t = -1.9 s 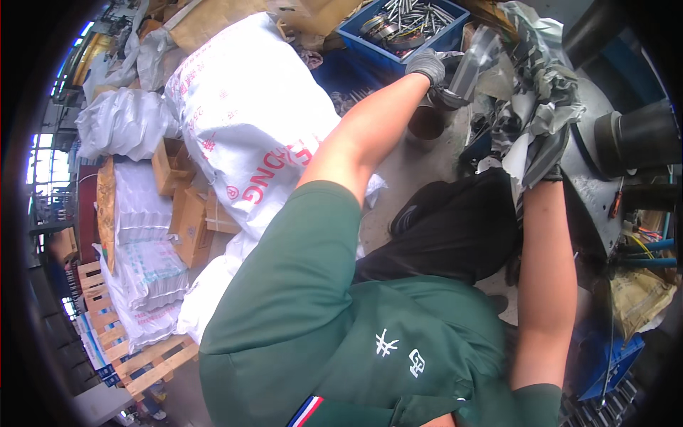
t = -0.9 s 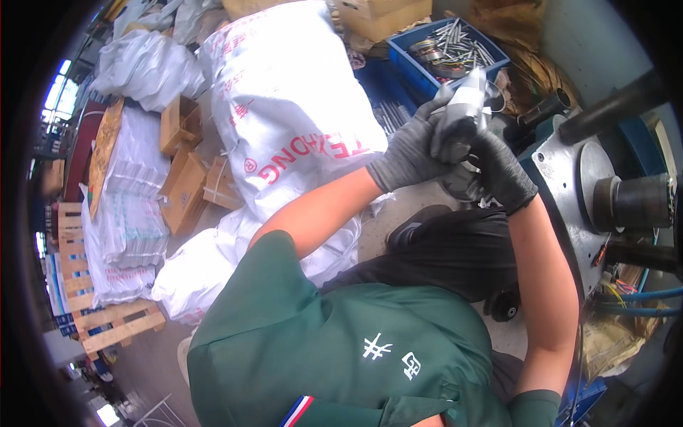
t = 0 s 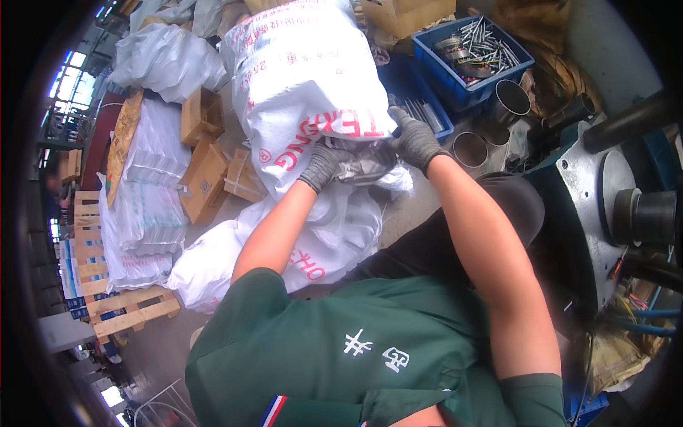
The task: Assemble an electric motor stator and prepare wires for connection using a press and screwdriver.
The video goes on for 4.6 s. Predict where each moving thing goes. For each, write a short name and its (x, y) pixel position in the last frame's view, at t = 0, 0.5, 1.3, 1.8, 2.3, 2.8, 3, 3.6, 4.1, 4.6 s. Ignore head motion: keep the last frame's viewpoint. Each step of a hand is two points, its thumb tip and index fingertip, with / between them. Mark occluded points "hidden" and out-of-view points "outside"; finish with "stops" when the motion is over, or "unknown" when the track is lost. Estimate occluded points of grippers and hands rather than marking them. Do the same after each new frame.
white woven sack with red lettering: (309, 91) (313, 68) (329, 74) (334, 84) (333, 101) (360, 94) stops
shiny steel motor sleeve: (468, 151) (468, 151) (468, 151) (468, 151) (468, 151) (468, 151) (471, 149) (473, 154) (667, 152) hidden
thin blue press lever: (588, 368) (588, 368) (588, 368) (588, 368) (588, 368) (588, 368) (588, 368) (587, 391) (611, 374) (606, 384)
left hand: (351, 159)/(351, 138) (346, 98)/(346, 89) (347, 103)/(349, 94) (341, 129)/(343, 120) (364, 198)/(373, 186) (457, 172)/(454, 151) (469, 173)/(464, 146) (466, 143)/(457, 142) (660, 128)/(650, 121) unknown
right hand: (391, 143)/(397, 109) (380, 122)/(377, 102) (406, 125)/(401, 118) (417, 129)/(410, 122) (418, 132)/(408, 123) (607, 253)/(623, 228) (598, 395)/(614, 390) outside unknown

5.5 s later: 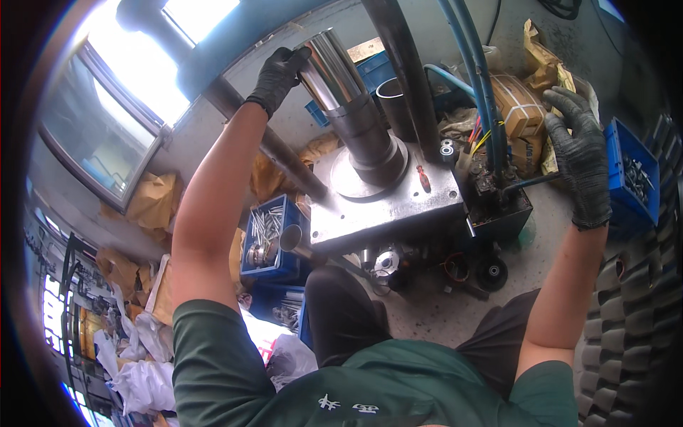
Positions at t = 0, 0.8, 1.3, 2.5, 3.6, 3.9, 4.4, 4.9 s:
thin blue press lever: (533, 180) (534, 215) (532, 237) (530, 236) (506, 187) (519, 231) stops
left hand: (312, 49)/(304, 62) (359, 167)/(353, 165) (377, 208)/(366, 203) (371, 163)/(356, 147) stops
right hand: (553, 111)/(551, 94) (567, 266)/(561, 257) (539, 306)/(550, 307) (554, 300)/(558, 300) (571, 141)/(548, 114) (553, 300)/(547, 288) (547, 304)/(558, 301) (552, 291)/(554, 286)

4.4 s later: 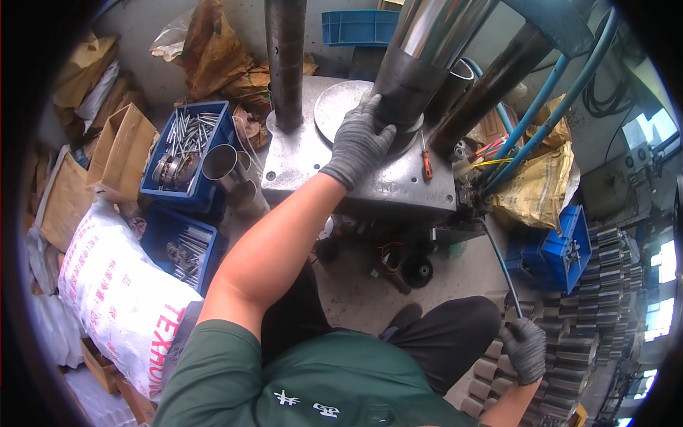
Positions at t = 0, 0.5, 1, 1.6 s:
right hand: (501, 333)/(512, 334) (511, 325)/(512, 321) stops

